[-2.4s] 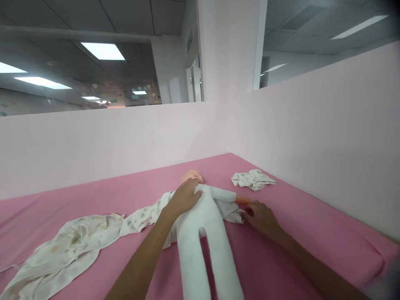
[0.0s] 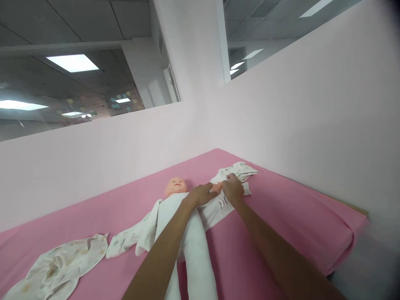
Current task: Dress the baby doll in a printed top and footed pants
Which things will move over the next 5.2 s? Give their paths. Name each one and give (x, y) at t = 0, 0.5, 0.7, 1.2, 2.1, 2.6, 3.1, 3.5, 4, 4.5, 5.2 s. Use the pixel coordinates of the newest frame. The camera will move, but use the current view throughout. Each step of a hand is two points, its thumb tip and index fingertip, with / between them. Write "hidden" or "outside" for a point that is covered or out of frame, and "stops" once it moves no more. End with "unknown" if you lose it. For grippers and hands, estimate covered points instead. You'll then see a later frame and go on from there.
baby doll with white body: (180, 227) (179, 227) (180, 228) (174, 238) stops
printed long-sleeved baby top: (201, 212) (199, 211) (195, 210) (179, 216) (169, 225) (177, 223) stops
left hand: (218, 193)/(214, 192) (205, 192)/(206, 195) (201, 196)/(199, 199) (151, 240)/(146, 243) (153, 236)/(162, 216) (156, 209)/(152, 223) (159, 203)/(160, 208) (162, 200)/(165, 201) (165, 200)/(168, 203) (166, 201)/(168, 206) (165, 199)/(166, 206)
right hand: (227, 182)/(227, 178) (210, 188)/(206, 180) (205, 193)/(203, 184) (217, 242)/(207, 236) (186, 236)/(187, 246) (181, 200)/(189, 208) (174, 193)/(172, 198) (174, 191)/(172, 196) (169, 194)/(168, 201) (171, 199)/(168, 202) (174, 204)/(169, 198)

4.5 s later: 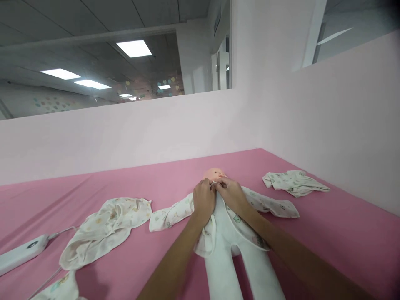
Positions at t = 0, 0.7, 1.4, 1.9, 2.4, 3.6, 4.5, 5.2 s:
printed long-sleeved baby top: (221, 210) (222, 210) (222, 207) (222, 206) (222, 202) stops
left hand: (211, 186)/(213, 191) (211, 183)/(211, 190) (205, 198)/(208, 200) (210, 194)/(210, 201) (213, 199)/(215, 205) (216, 201)/(217, 209) (215, 202)/(208, 206) (210, 222)/(213, 228)
right hand: (218, 185)/(214, 187) (221, 191)/(214, 183) (226, 195)/(226, 201) (228, 193)/(228, 199) (230, 203)/(227, 208) (227, 199)/(223, 209) (223, 206)/(214, 200) (239, 220)/(238, 228)

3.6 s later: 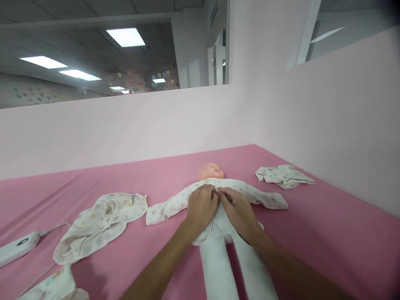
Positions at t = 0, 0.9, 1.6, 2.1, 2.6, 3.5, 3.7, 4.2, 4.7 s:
left hand: (211, 194)/(212, 201) (210, 195)/(203, 199) (206, 214)/(208, 220) (210, 200)/(211, 211) (217, 206)/(221, 206) (219, 209)/(220, 217) stops
right hand: (221, 193)/(218, 202) (217, 199)/(209, 194) (233, 211)/(231, 219) (234, 205)/(229, 207) (231, 205)/(237, 217) (229, 206)/(227, 211) (229, 207)/(226, 206) stops

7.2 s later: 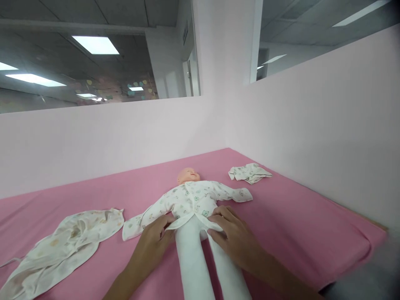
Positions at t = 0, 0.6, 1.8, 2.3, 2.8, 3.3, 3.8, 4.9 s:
printed baby pants: (249, 172) (249, 172) (246, 169) (213, 216) (195, 281) (219, 227) hidden (182, 260)
left hand: (173, 226)/(175, 234) (167, 205)/(167, 214) (169, 217)/(168, 224) (204, 195)/(197, 187) (196, 193)/(172, 205) (172, 166)/(160, 182) (38, 69)/(67, 141) (121, 115)/(85, 137)
right hand: (213, 232)/(207, 229) (224, 198)/(221, 201) (251, 167)/(252, 166) (217, 171)/(211, 168) (215, 210)/(214, 210) (233, 129)/(270, 159) unknown

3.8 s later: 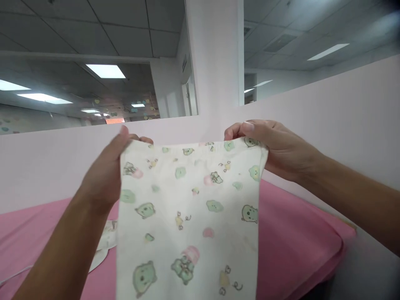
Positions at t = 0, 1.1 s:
printed baby pants: (189, 229) (195, 210)
left hand: (134, 129)/(133, 158) (160, 144)/(140, 156)
right hand: (240, 124)/(233, 146) (225, 150)/(248, 155)

